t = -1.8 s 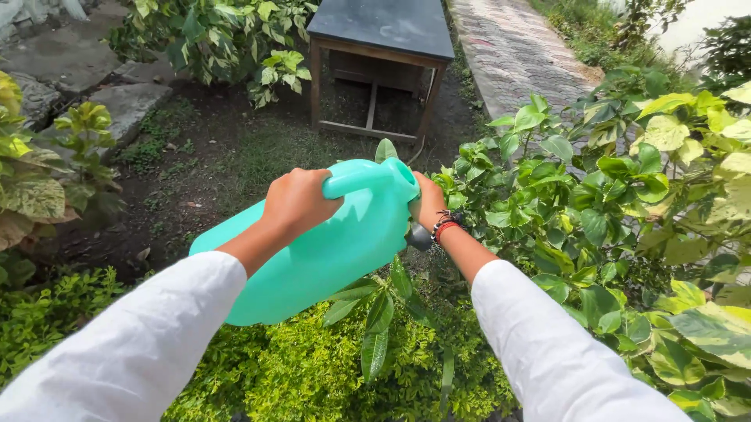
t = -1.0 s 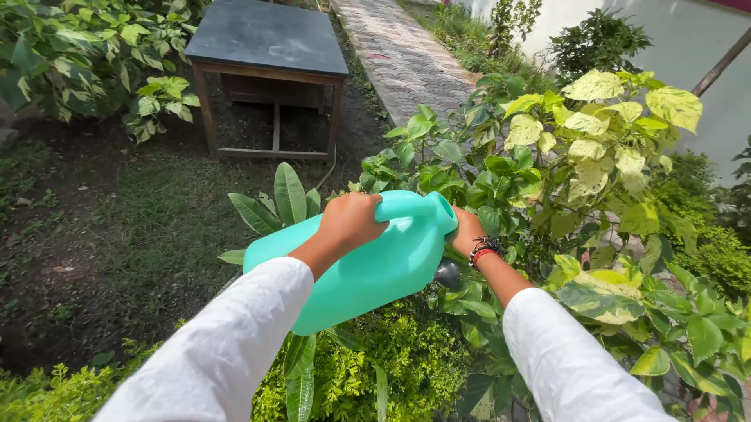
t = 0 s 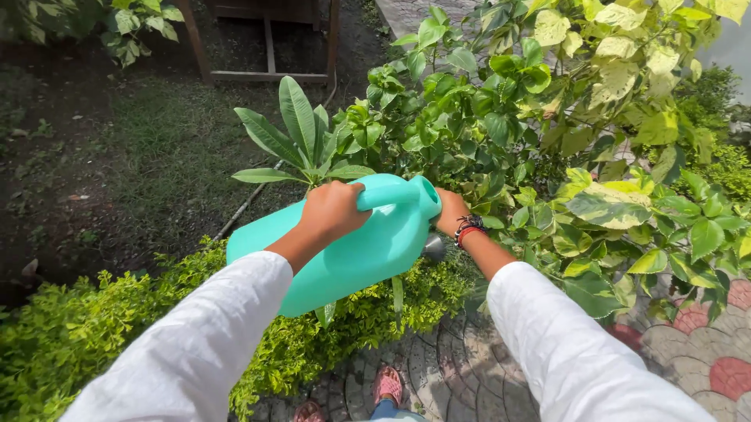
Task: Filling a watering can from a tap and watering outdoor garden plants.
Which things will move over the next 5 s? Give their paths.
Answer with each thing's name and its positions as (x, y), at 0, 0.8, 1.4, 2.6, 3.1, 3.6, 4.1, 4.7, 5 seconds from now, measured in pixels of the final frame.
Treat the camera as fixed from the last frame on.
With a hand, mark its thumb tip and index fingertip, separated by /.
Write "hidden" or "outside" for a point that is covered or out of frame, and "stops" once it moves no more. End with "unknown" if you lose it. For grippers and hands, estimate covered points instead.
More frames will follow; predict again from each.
turquoise watering can: (352, 246) (253, 321) (388, 330) outside outside outside outside outside (726, 137)
left hand: (365, 210)/(360, 199) (250, 295)/(244, 287) (362, 326)/(364, 316) (693, 386)/(702, 384) outside outside outside (707, 129)/(700, 121) (668, 124)/(661, 125)
right hand: (426, 214)/(423, 196) (332, 287)/(321, 264) (447, 328)/(436, 304) outside outside outside outside outside (747, 122)/(743, 122)

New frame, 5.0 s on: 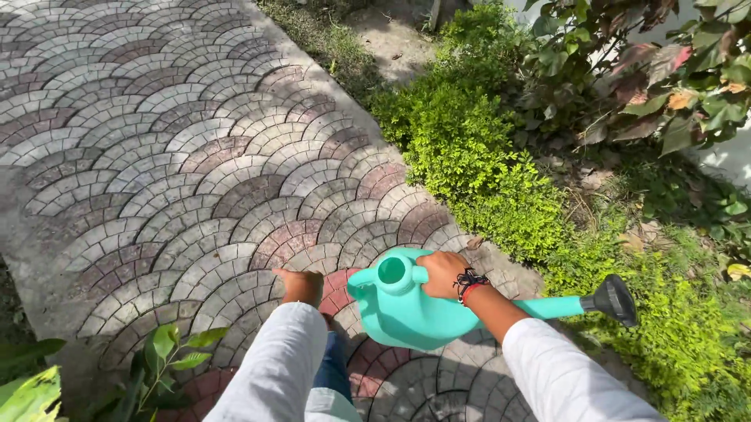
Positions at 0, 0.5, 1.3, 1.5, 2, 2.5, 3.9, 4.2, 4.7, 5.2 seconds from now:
turquoise watering can: (411, 305) (335, 172) (271, 58) (264, 27) outside outside outside outside outside outside
left hand: (315, 285)/(311, 278) (307, 171)/(299, 165) (251, 62)/(248, 63) (246, 25)/(246, 25) outside outside outside outside outside outside
right hand: (427, 280)/(424, 275) (357, 152)/(356, 146) (293, 40)/(284, 33) (289, 14)/(285, 8) outside outside outside outside outside outside

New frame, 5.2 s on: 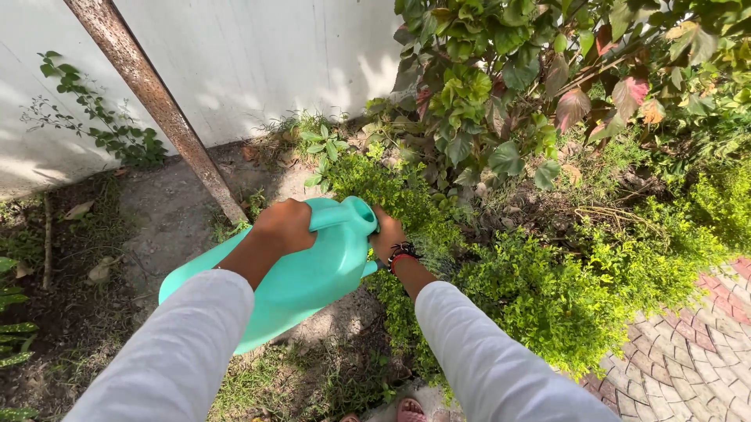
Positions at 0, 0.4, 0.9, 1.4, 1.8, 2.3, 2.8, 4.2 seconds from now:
turquoise watering can: (299, 273) (275, 262) (257, 249) (291, 282) (293, 289) (279, 272) (314, 287) (480, 280)
left hand: (309, 232)/(301, 227) (284, 223)/(279, 219) (267, 211)/(258, 207) (303, 242)/(296, 238) (302, 249)/(294, 246) (282, 234)/(276, 232) (320, 249)/(315, 245) (497, 251)/(488, 246)
right hand: (370, 232)/(367, 213) (352, 215)/(346, 196) (336, 202)/(327, 177) (363, 238)/(361, 220) (363, 239)/(361, 222) (353, 214)/(344, 194) (386, 241)/(381, 217) (545, 240)/(541, 216)

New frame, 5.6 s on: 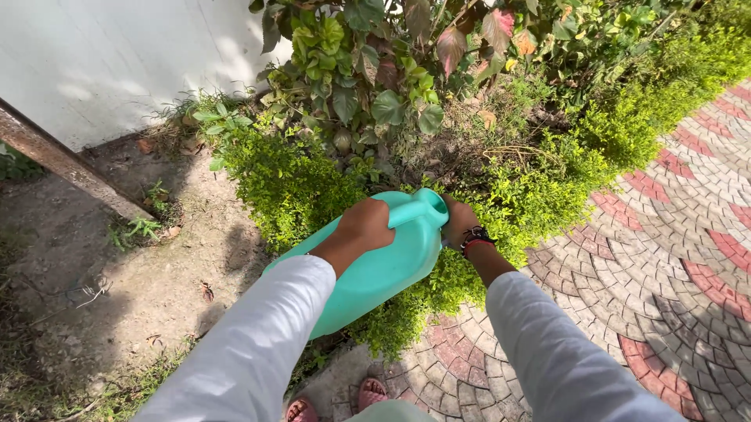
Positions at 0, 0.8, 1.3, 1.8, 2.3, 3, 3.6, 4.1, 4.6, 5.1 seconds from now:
turquoise watering can: (370, 260) (376, 283) (318, 312) (323, 285) (330, 249) (295, 285) (317, 295) (263, 336) (209, 349) (179, 327)
left hand: (386, 230)/(380, 226) (393, 254)/(386, 251) (333, 284)/(328, 279) (335, 253)/(331, 249) (342, 216)/(336, 211) (305, 260)/(303, 255) (330, 274)/(322, 271) (276, 309)/(268, 306) (225, 327)/(218, 319) (194, 296)/(187, 292)
right hand: (441, 215)/(438, 197) (442, 239)/(442, 221) (388, 271)/(385, 244) (386, 241)/(385, 210) (395, 200)/(392, 168) (361, 239)/(358, 217) (389, 265)/(384, 229) (337, 294)/(338, 266) (291, 307)/(289, 276) (268, 273)/(262, 247)

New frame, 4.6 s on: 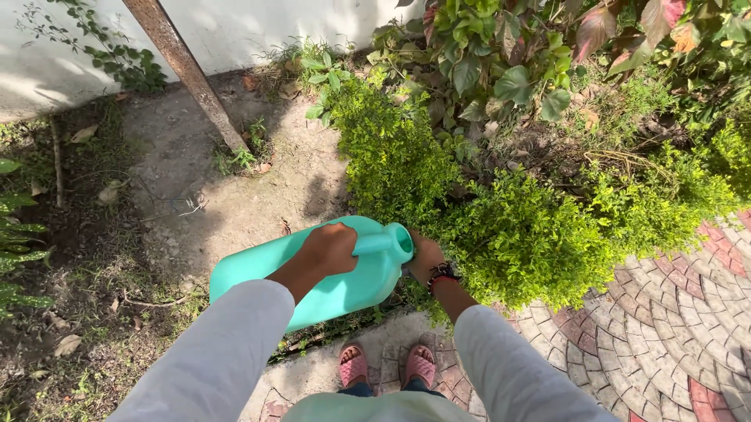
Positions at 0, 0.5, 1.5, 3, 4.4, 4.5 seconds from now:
turquoise watering can: (329, 275) (310, 249) (305, 261) (327, 259) stops
left hand: (350, 259)/(344, 251) (333, 224)/(326, 219) (326, 243)/(321, 236) (346, 245)/(340, 237) stops
right hand: (400, 257)/(403, 228) (389, 221)/(388, 196) (388, 246)/(388, 218) (403, 256)/(408, 224) (404, 254)/(412, 232) (408, 257)/(417, 235)

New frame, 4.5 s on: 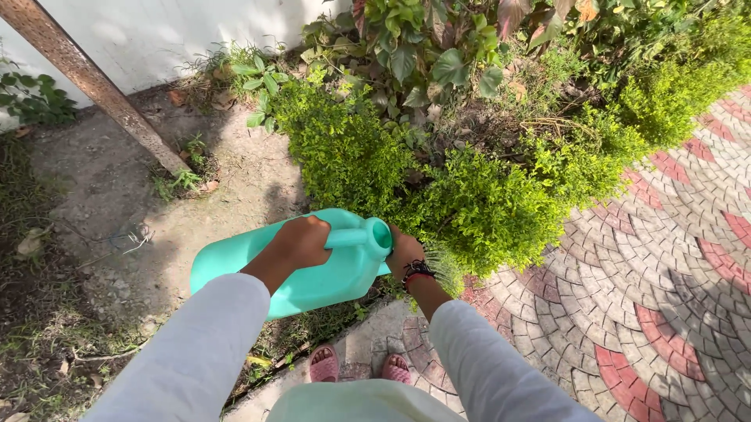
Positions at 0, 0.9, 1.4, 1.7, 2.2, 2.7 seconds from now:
turquoise watering can: (305, 266) (223, 286) (226, 259) (236, 244) (232, 262) (232, 253)
left hand: (324, 250)/(317, 245) (238, 260)/(229, 257) (240, 233)/(232, 231) (254, 216)/(245, 214) (248, 230)/(240, 231) (242, 214)/(234, 213)
right hand: (382, 250)/(387, 227) (304, 234)/(300, 216) (310, 205)/(302, 183) (314, 186)/(314, 174) (309, 201)/(303, 182) (306, 183)/(290, 160)

